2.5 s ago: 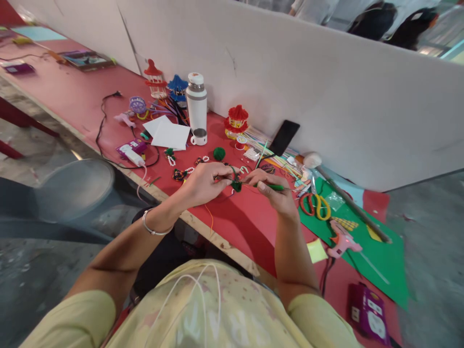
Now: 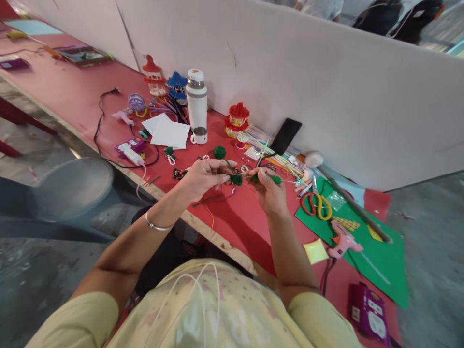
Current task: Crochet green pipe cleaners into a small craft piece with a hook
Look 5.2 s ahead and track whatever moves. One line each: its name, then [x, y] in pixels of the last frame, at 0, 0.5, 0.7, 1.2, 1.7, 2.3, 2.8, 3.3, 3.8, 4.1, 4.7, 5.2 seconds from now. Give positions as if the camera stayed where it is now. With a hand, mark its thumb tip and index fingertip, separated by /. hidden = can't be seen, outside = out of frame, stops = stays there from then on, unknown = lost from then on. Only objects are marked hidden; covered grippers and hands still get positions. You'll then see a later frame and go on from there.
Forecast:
green-handled crochet hook: [270, 179] [270, 180] [272, 184] [264, 190] [247, 198] [255, 193] [259, 200] [269, 193] [263, 187] [263, 194] [259, 200] [267, 190]
small green crocheted piece: [236, 180] [235, 183] [235, 186] [232, 181] [229, 174] [233, 179] [230, 181] [231, 185] [234, 182] [237, 181] [240, 172] [241, 179]
left hand: [233, 179]/[237, 166] [233, 182]/[238, 171] [233, 184]/[238, 175] [229, 177]/[234, 170] [230, 174]/[231, 165] [229, 179]/[234, 168] [229, 179]/[232, 171] [230, 182]/[234, 173] [237, 178]/[239, 170] [240, 180]/[239, 169] [248, 175]/[241, 159] [242, 179]/[242, 168]
right hand: [258, 171]/[252, 174] [256, 174]/[250, 178] [254, 178]/[249, 182] [246, 182]/[240, 185] [232, 189]/[227, 181] [234, 193]/[230, 188] [240, 195]/[232, 189] [252, 190]/[244, 190] [250, 185]/[239, 180] [247, 193]/[239, 182] [242, 189]/[240, 177] [253, 192]/[245, 180]

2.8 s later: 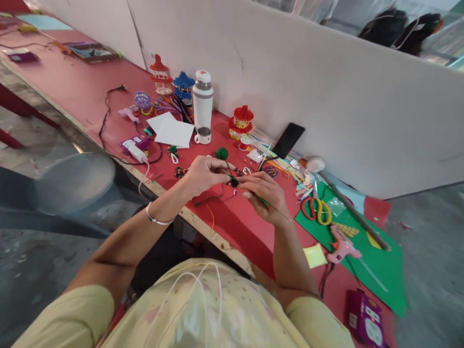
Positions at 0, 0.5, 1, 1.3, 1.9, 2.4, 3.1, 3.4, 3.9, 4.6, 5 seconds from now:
green-handled crochet hook: [262, 201] [272, 194] [266, 188] [266, 196] [263, 201] [270, 192] [272, 192] [274, 193] [277, 195] stops
small green crocheted piece: [233, 182] [235, 185] [238, 182] [241, 181] [245, 172] [246, 179] [239, 182] [239, 182] [236, 184] [231, 185] [234, 182]
left hand: [233, 179]/[236, 171] [234, 182]/[238, 173] [241, 178]/[243, 171] [244, 180]/[243, 170] [252, 176]/[246, 160] [247, 180]/[247, 169] [241, 182]/[244, 172] [242, 184]/[244, 172] [239, 188]/[243, 176] [232, 189]/[244, 183] [241, 187]/[245, 179]
right hand: [244, 195]/[236, 189] [255, 191]/[247, 190] [254, 186]/[242, 180] [251, 193]/[243, 182] [246, 189]/[244, 178] [256, 193]/[249, 181] [256, 196]/[248, 185] [256, 196]/[247, 186] [256, 199]/[250, 188] [255, 202]/[248, 193] [256, 201]/[250, 192]

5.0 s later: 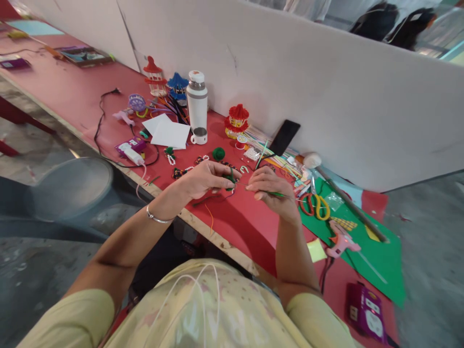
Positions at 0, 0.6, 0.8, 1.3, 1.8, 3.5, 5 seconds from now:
green-handled crochet hook: [274, 194] [273, 196] [272, 195] [274, 192] [274, 188] [257, 184] [263, 182]
left hand: [237, 186]/[241, 177] [229, 188]/[241, 182] [229, 188]/[241, 180] [228, 187]/[239, 181] [234, 187]/[240, 179] [242, 179]/[241, 168] [234, 179]/[233, 175]
right hand: [252, 200]/[246, 191] [250, 202]/[243, 192] [249, 199]/[241, 191] [255, 192]/[246, 191] [257, 187]/[247, 190] [244, 180]/[236, 173] [255, 179]/[244, 176]

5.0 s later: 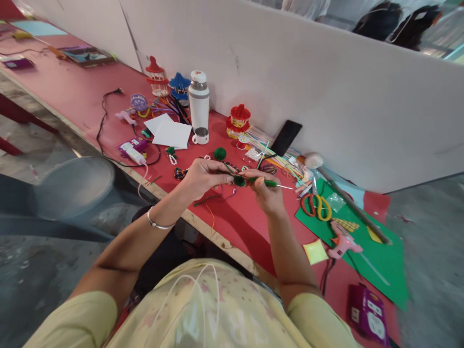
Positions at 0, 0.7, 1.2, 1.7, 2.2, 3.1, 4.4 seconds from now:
right hand: [257, 179]/[246, 176] [256, 182]/[245, 179] [249, 185]/[242, 182] [257, 180]/[246, 178] [257, 182]/[247, 182] [253, 181]/[244, 180] [256, 175]/[246, 175]

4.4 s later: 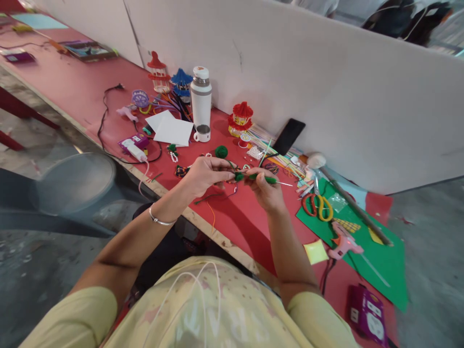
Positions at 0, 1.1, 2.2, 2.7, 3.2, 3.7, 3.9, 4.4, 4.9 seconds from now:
green-handled crochet hook: [265, 179] hidden [268, 180] [259, 187] [252, 189] [253, 194] [254, 197] [256, 197] [265, 193]

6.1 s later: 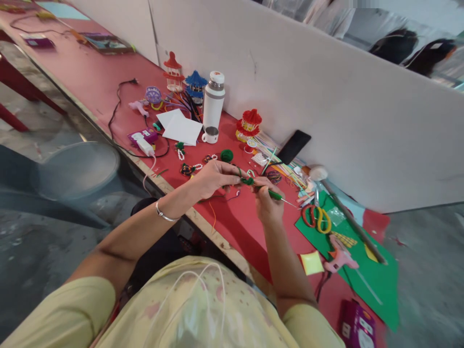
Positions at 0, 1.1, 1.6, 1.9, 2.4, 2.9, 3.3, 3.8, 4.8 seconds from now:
green-handled crochet hook: [271, 193] [270, 197] [257, 178] [257, 182] [265, 192] [273, 203] [277, 208] [275, 212] [267, 195]
small green crocheted piece: [247, 181] [252, 176] [248, 174] [242, 174] [236, 178] [233, 183] [232, 186] [234, 187] [243, 188]
left hand: [244, 181]/[247, 176] [249, 174]/[249, 171] [247, 170]/[244, 161] [242, 169]/[240, 161] [239, 175]/[241, 166] [235, 183]/[244, 175] [235, 187]/[244, 181] [236, 189]/[247, 180] [247, 188]/[253, 181]
right hand: [261, 188]/[253, 184] [263, 183]/[258, 178] [259, 170]/[254, 172] [257, 172]/[253, 174] [255, 186]/[251, 181] [249, 198]/[250, 190] [249, 204]/[247, 195] [246, 204]/[246, 196] [260, 189]/[254, 185]

